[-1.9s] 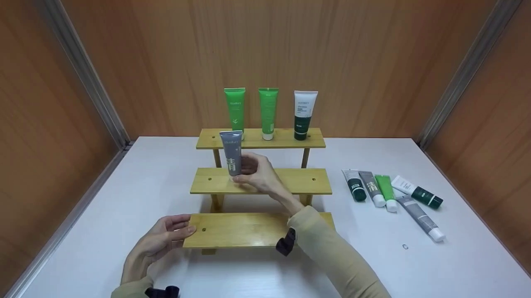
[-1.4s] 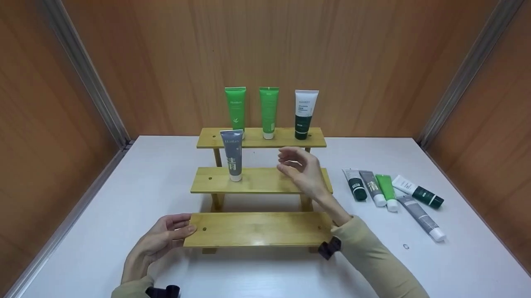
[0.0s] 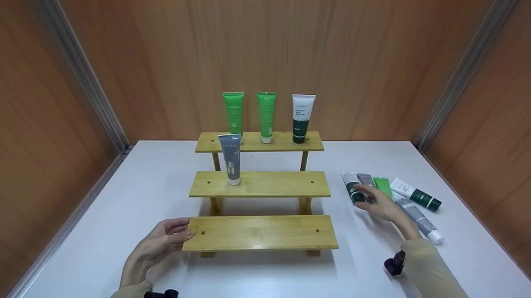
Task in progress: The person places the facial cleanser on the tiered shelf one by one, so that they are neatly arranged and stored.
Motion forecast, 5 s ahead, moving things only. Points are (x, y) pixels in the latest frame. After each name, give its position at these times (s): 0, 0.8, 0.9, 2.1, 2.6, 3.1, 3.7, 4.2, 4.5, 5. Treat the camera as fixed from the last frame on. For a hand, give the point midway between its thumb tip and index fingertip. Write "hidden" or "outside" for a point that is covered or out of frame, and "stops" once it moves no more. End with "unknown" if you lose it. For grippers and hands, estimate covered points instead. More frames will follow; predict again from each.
white and dark green cleanser tube: (353, 187) (354, 199) (354, 199) (352, 203) (352, 203) (350, 191) (345, 176) (339, 168) (332, 164) (315, 160)
right hand: (351, 195) (354, 198) (354, 198) (352, 205) (352, 205) (351, 196) (345, 182) (338, 173) (328, 170) (311, 166)

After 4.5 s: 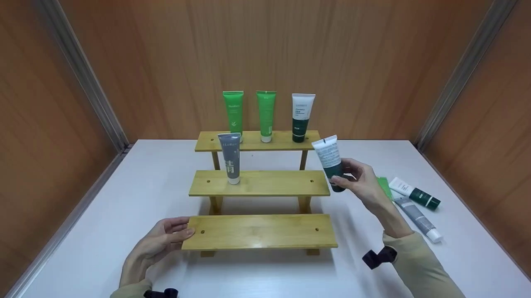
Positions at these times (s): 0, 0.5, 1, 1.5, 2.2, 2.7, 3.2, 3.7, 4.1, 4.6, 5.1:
white and dark green cleanser tube: (331, 163) (314, 159) (298, 158) (284, 158) (273, 160) stops
right hand: (328, 169) (310, 165) (293, 163) (279, 163) (267, 165) (264, 165) (264, 164) (301, 168) (352, 180) (365, 195) (364, 199)

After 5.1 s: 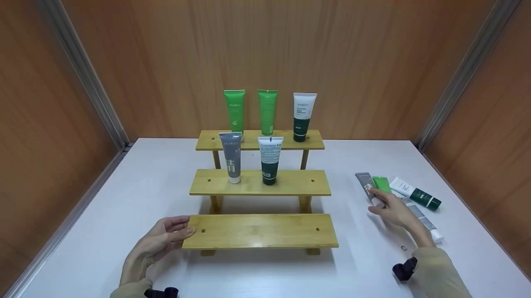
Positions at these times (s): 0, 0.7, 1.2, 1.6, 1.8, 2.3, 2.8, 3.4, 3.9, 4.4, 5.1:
gray cleanser tube with white cap: (369, 189) (366, 194) (365, 197) (364, 201) (361, 204) (360, 205) (359, 205) (359, 202) (356, 192) (354, 179) (344, 170)
right hand: (364, 199) (367, 204) (369, 206) (369, 207) (369, 207) (366, 207) (365, 208) (364, 206) (360, 199) (355, 188) (340, 180)

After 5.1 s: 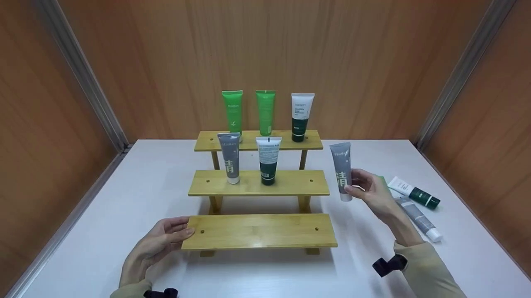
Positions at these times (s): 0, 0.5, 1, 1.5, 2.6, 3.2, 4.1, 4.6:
gray cleanser tube with white cap: (343, 170) (336, 162) (325, 157) (313, 158) (308, 159) stops
bright green cleanser tube with white cap: (384, 183) (384, 183) (384, 183) (384, 183) (384, 183) (384, 183) (381, 192) (380, 193)
right hand: (339, 180) (330, 172) (318, 167) (304, 167) (307, 167) (367, 183) (377, 198) (379, 200)

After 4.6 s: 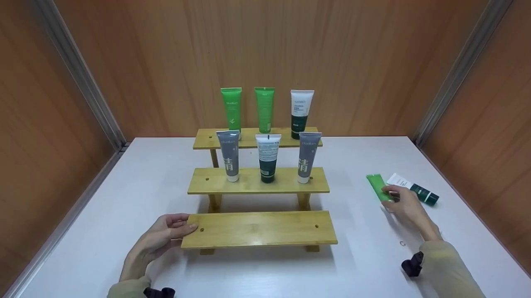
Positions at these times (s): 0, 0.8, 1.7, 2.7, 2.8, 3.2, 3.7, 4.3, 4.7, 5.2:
bright green cleanser tube with white cap: (381, 190) (375, 196) (375, 194) (369, 179) (368, 178) (363, 178) (342, 186) (295, 195) (267, 197) (243, 201)

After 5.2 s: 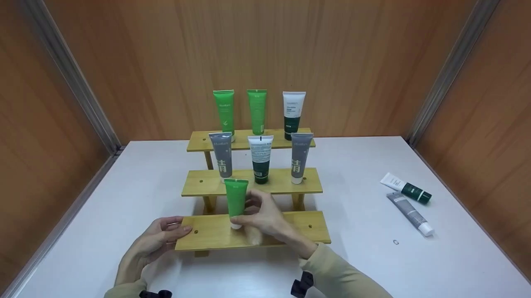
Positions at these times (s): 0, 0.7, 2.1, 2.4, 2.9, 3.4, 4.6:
bright green cleanser tube with white cap: (236, 202) (223, 206) stops
gray cleanser tube with white cap: (410, 214) (410, 214) (410, 214) (410, 214) (408, 213) (405, 210) (401, 200)
right hand: (229, 209) (217, 213) (356, 188) (396, 201) (407, 211) (410, 214) (407, 208)

